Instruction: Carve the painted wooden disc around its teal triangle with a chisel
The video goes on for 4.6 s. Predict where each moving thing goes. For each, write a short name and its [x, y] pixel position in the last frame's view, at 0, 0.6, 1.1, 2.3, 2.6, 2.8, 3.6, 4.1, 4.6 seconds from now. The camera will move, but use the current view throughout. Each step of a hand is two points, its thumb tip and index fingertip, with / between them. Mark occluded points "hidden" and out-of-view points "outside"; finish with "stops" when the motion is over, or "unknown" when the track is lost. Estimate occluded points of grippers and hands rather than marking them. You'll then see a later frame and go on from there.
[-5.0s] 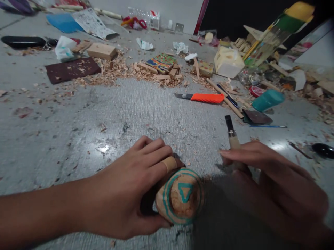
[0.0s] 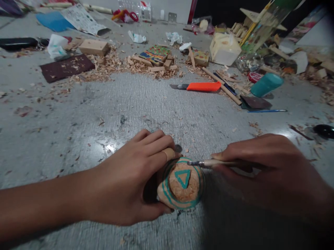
wooden-handled chisel: [224, 163] [220, 169] [220, 168] [218, 171] [217, 170] [213, 168] [212, 164] [211, 166] [206, 165]
left hand: [172, 206]/[179, 170] [168, 204]/[179, 169] [172, 213]/[175, 176] [180, 213]/[180, 169] [179, 217]/[179, 169] [180, 220]/[180, 169] [180, 219]/[178, 168] [182, 221]/[182, 168] [181, 221]/[176, 168]
right hand: [214, 162]/[226, 176] [217, 169]/[218, 173] [228, 179]/[216, 189] [206, 163]/[201, 160] [214, 165]/[209, 164] [208, 162]/[208, 167] [204, 163]/[196, 158] [205, 163]/[205, 170] [202, 162]/[191, 160]

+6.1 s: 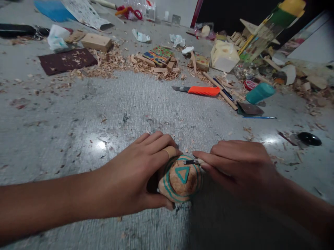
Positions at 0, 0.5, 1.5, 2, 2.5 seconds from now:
wooden disc with teal triangle: [181, 178] [179, 180] [180, 154] [161, 132] [135, 116]
wooden-handled chisel: [210, 164] [204, 166] [227, 146] stops
left hand: [180, 214]/[176, 168] [183, 219]/[183, 166] [167, 163]/[189, 144] [120, 131]/[151, 124] [89, 103]/[125, 112]
right hand: [203, 163]/[195, 159] [196, 164]/[191, 161] [218, 144]/[211, 143] [214, 142]/[208, 140] [217, 144]/[210, 140]

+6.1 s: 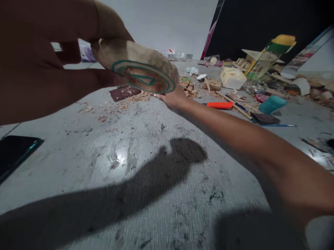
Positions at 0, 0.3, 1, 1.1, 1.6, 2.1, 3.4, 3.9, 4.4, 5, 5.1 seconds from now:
wooden disc with teal triangle: hidden [180, 124] [207, 183] [206, 183] [205, 182] [205, 176] [194, 183] [193, 184] [195, 184] stops
wooden-handled chisel: hidden hidden [233, 162] [232, 163] [229, 168] [232, 170] [230, 181] [223, 176] [220, 177] [230, 185] [233, 184]

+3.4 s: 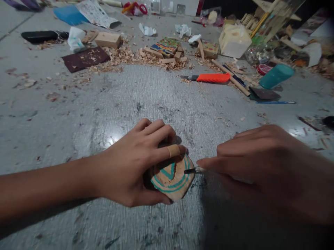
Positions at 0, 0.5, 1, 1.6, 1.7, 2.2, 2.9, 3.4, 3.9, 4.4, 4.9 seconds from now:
wooden disc with teal triangle: [172, 174] [172, 173] [175, 173] [174, 173] [175, 173] [175, 174] [174, 173] [173, 173] [173, 166] stops
wooden-handled chisel: [215, 170] [207, 165] [204, 166] [213, 175] [217, 174] [201, 169] [210, 182] [220, 168] [223, 129] [206, 151] [207, 151]
left hand: [173, 203]/[188, 154] [173, 198]/[181, 155] [168, 197]/[177, 161] [169, 193]/[184, 156] [167, 192]/[184, 156] [167, 198]/[177, 162] [169, 197]/[186, 155] [166, 196]/[183, 156] [180, 185]/[175, 143] [176, 166]/[175, 148] [174, 157]/[169, 151]
right hand: [215, 172]/[222, 181] [215, 168]/[231, 180] [212, 168]/[223, 177] [210, 178]/[204, 176] [212, 173]/[209, 175] [217, 169]/[227, 182] [207, 180]/[205, 180] [221, 166]/[212, 168] [221, 130]/[209, 125] [195, 147]/[203, 153] [194, 151]/[201, 155]

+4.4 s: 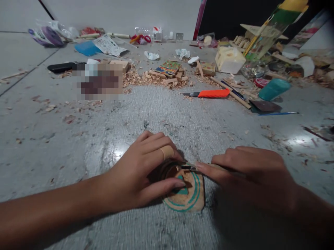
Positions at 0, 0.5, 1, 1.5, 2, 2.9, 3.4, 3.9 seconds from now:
wooden-handled chisel: [214, 169] [215, 169] [217, 160] [233, 147] [235, 153] [240, 132] [245, 168] [259, 145]
left hand: [186, 187]/[183, 167] [182, 178]/[177, 171] [177, 159]/[174, 167] [174, 154]/[171, 166] [172, 152]/[171, 167] [170, 147]/[161, 153] [171, 150]/[166, 156] [170, 150]/[172, 150]
right hand: [203, 165]/[211, 171] [201, 169]/[209, 173] [213, 160]/[210, 162] [234, 150]/[219, 144] [232, 152]/[220, 151] [253, 139]/[226, 138] [238, 147]/[230, 145] [229, 149]/[221, 151]

